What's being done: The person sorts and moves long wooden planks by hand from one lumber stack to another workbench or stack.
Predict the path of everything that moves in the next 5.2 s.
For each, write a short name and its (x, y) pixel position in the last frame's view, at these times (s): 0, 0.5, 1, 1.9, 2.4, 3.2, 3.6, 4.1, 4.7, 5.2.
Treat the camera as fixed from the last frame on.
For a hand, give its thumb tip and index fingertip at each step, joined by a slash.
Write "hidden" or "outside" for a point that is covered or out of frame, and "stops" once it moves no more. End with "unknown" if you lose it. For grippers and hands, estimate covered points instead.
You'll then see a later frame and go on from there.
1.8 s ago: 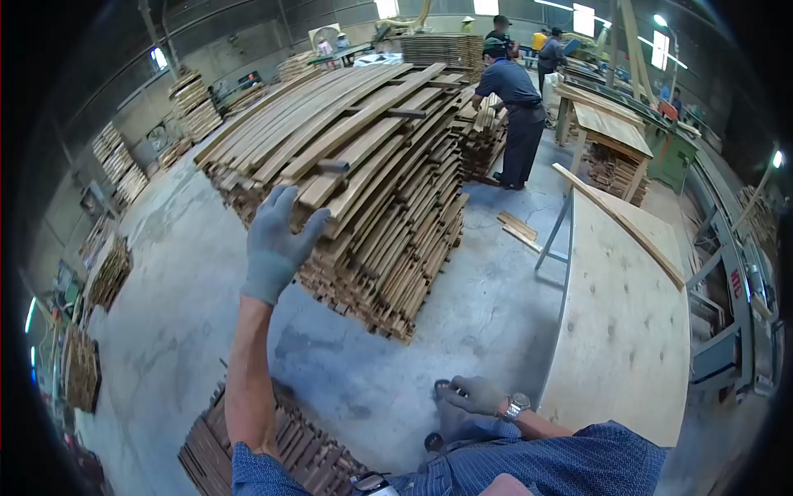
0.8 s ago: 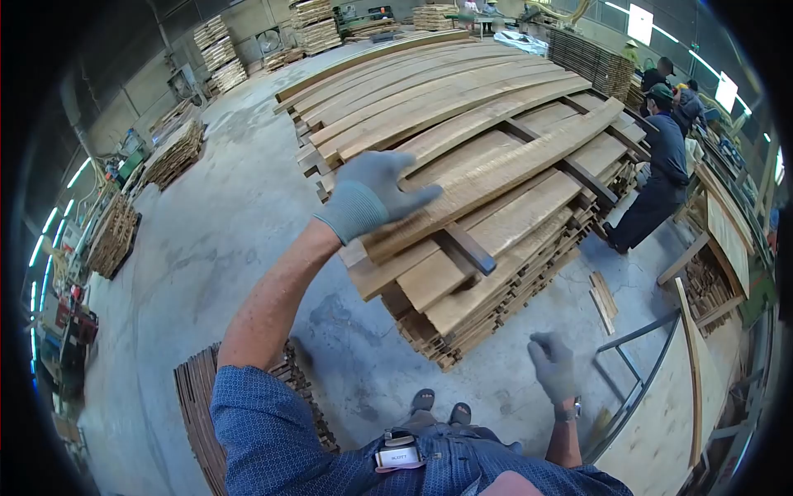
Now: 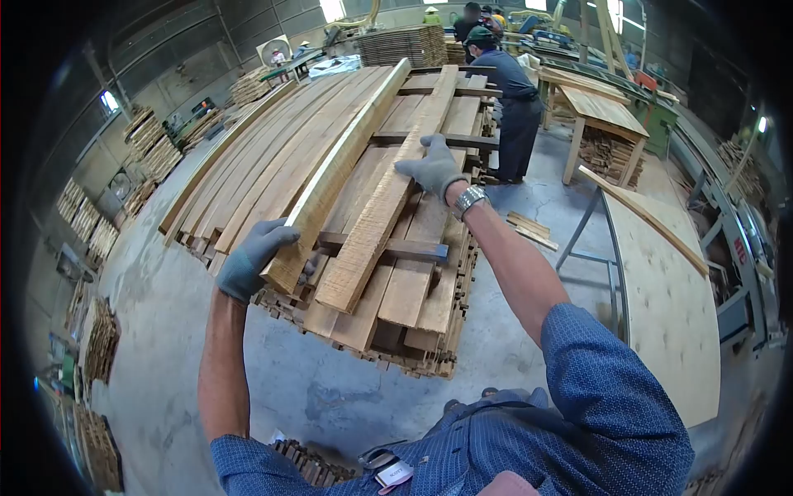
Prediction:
pale rough-sawn wooden plank: (403, 167) (387, 161) (397, 154) (386, 182) (403, 154) (589, 184) (648, 240) (663, 281) (657, 252) (662, 252)
pale long wooden plank: (347, 149) (352, 153) (368, 151) (376, 176) (385, 152) (557, 180) (636, 244) (662, 278) (658, 247) (663, 246)
left hand: (296, 229)/(308, 235) (304, 243)/(306, 233) (370, 251)/(354, 236) (367, 238)/(377, 244) (391, 243)/(393, 241) (547, 323)/(541, 270) (618, 211)/(645, 191) (639, 265)/(642, 255) (641, 253)/(638, 244) (646, 250)/(641, 239)
right hand: (397, 166)/(425, 142) (388, 150)/(403, 139) (381, 140)/(399, 145) (381, 134)/(379, 144) (385, 131)/(382, 141) (564, 210)/(578, 178) (636, 311)/(639, 287) (681, 301)/(687, 290) (654, 291)/(653, 301) (651, 276)/(651, 284)

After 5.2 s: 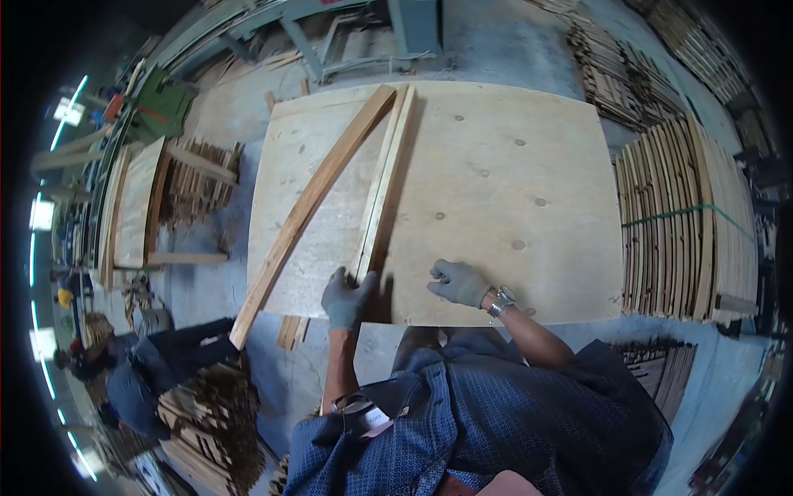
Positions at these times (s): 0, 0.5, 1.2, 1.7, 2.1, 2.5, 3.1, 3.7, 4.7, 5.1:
pale rough-sawn wooden plank: (372, 236) (371, 239) (371, 239) (371, 239) (369, 237) (363, 235) (294, 250) (292, 262) stops
pale long wooden plank: (363, 233) (360, 237) (360, 237) (360, 237) (360, 235) (353, 233) (286, 247) (284, 263) stops
reddish-brown wooden plank: (304, 208) (304, 208) (335, 234) (352, 227) (357, 235) (351, 232) (288, 237) (284, 270) (169, 289) (193, 184)
left hand: (371, 274)/(343, 269) (293, 245)/(284, 242) (335, 262)/(337, 256) (347, 265)/(347, 260) (357, 272)/(351, 264) (364, 275)/(338, 263) (301, 248)/(281, 245) (286, 344)/(292, 341) (174, 409)/(188, 371) (206, 304)/(170, 294)
right hand: (429, 287)/(436, 277) (469, 297)/(481, 296) (409, 282)/(421, 277) (373, 260)/(383, 259) (369, 248)/(380, 255) (359, 250)/(375, 249) (380, 281)/(386, 277) (371, 292)/(378, 287) (179, 293)/(156, 275) (146, 152)/(162, 131)

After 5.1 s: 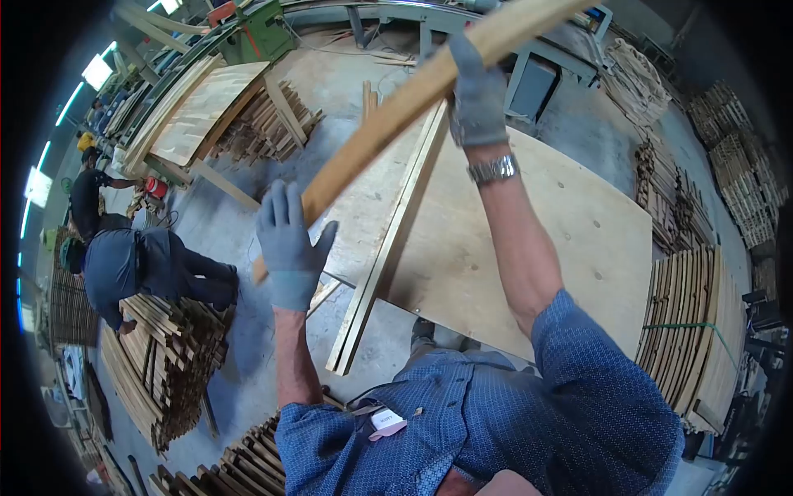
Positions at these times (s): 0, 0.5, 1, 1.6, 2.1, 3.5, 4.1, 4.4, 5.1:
pale rough-sawn wooden plank: (392, 236) (392, 236) (392, 236) (392, 236) (392, 236) (374, 195) (378, 186) (381, 178) (375, 209)
pale long wooden plank: (384, 232) (384, 232) (384, 232) (384, 232) (384, 232) (367, 192) (371, 182) (375, 173) (367, 205)
reddish-brown wooden plank: (409, 102) (393, 209) (383, 212) (362, 214) (378, 215) (358, 187) (359, 182) (365, 173) (358, 202)
left hand: (320, 222)/(294, 185) (327, 272)/(324, 246) (325, 284)/(321, 280) (346, 259)/(335, 263) (366, 249)/(355, 256) (339, 226)/(320, 220) (365, 233)/(336, 211) (363, 236)/(347, 226) (314, 230)/(296, 234)
right hand: (455, 41)/(447, 39) (445, 156)/(435, 156) (414, 157)/(413, 170) (442, 212)/(439, 223) (401, 238)/(406, 247) (507, 271)/(509, 276) (599, 350)/(601, 360) (597, 350)/(599, 359) (598, 354)/(594, 361)

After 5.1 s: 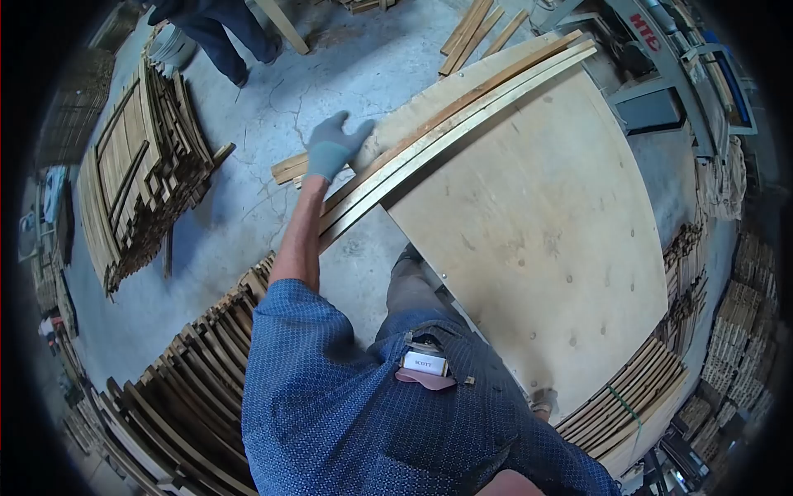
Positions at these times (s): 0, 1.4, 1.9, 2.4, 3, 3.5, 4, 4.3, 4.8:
plywood-topped table with metal frame: (539, 217) (540, 213) (543, 215) (544, 214) (544, 244) (545, 239) (547, 228) (547, 222) (551, 220)
left hand: (374, 125)/(345, 114) (367, 130)/(366, 130) (375, 124)/(375, 128) (375, 127)/(374, 131) (374, 130)/(366, 140) (372, 131)/(368, 140) (373, 129)/(370, 126) (374, 135)/(374, 140) (374, 137)/(375, 142)
right hand: (557, 387)/(550, 388) (540, 393)/(531, 372) (540, 391)/(533, 370) (540, 391)/(530, 371) (537, 389)/(526, 373) (536, 388)/(526, 371) (538, 390)/(529, 374) (538, 396)/(527, 378) (540, 397)/(528, 378)

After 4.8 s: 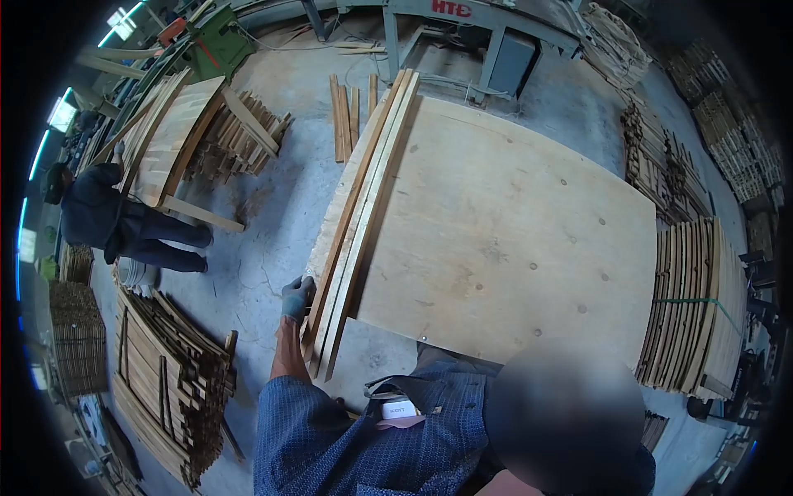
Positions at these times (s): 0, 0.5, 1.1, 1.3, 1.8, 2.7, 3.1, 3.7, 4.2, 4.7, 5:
pale rough-sawn wooden plank: (362, 223) (362, 223) (362, 223) (365, 227) (355, 218) (350, 231) (337, 242) (354, 258) stops
pale long wooden plank: (353, 219) (353, 219) (353, 219) (356, 224) (347, 214) (340, 227) (329, 239) (346, 253) stops
reddish-brown wooden plank: (343, 216) (343, 216) (343, 216) (344, 222) (337, 208) (330, 222) (320, 232) (338, 239) stops
left hand: (310, 278)/(315, 280) (311, 278)/(315, 279) (313, 276)/(311, 283) (353, 277)/(314, 260) (340, 264)/(317, 245) (348, 267)/(316, 253) (353, 281)/(309, 265) outside unknown
right hand: (596, 368)/(575, 363) (597, 366)/(578, 357) (597, 364)/(578, 360) (598, 366)/(579, 358) (599, 364)/(580, 355) (609, 345)/(594, 346) (631, 315)/(630, 323) (503, 331)/(502, 329) (445, 439)/(447, 437) outside (429, 490)/(430, 482)

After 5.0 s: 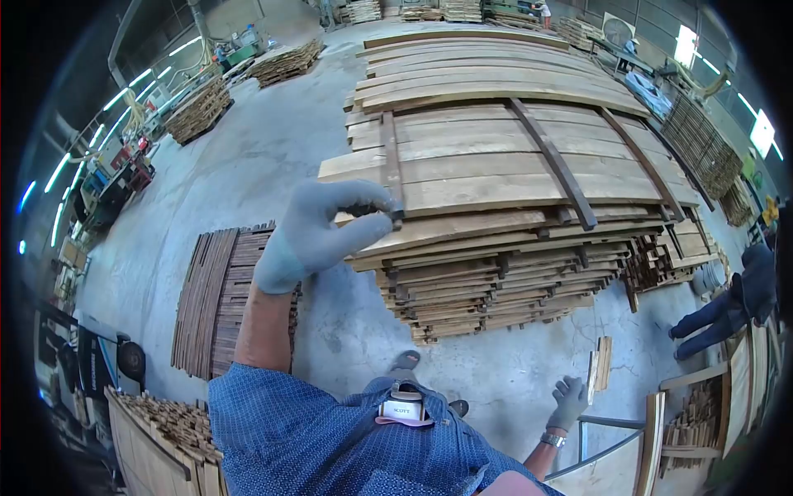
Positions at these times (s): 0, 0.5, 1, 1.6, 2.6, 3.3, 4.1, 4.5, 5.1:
light tan wooden plank: (508, 94) (508, 94) (508, 94) (508, 94) (508, 94) (508, 94) (529, 125) (515, 110) (508, 107)
light tan wooden plank: (502, 84) (502, 84) (502, 84) (502, 84) (502, 84) (502, 84) (492, 94) (480, 95) (520, 132)
light tan wooden plank: (498, 76) (498, 76) (498, 76) (498, 76) (498, 76) (498, 76) (498, 76) (498, 76) (483, 102)
left hand: (387, 233)/(395, 217) (204, 240)/(215, 233) (238, 273)/(241, 274) (255, 223)/(259, 226) (242, 116)/(243, 117) (328, 106)/(338, 77) (367, 84)/(368, 75) (350, 93)/(353, 81) (371, 95)/(376, 83)
right hand: (579, 377)/(571, 378) (483, 338)/(480, 337) (363, 342)/(363, 347) (332, 335)/(334, 341) (305, 244)/(314, 247) (414, 78)/(435, 91) (450, 89)/(467, 101) (436, 73)/(449, 84) (422, 70)/(441, 84)

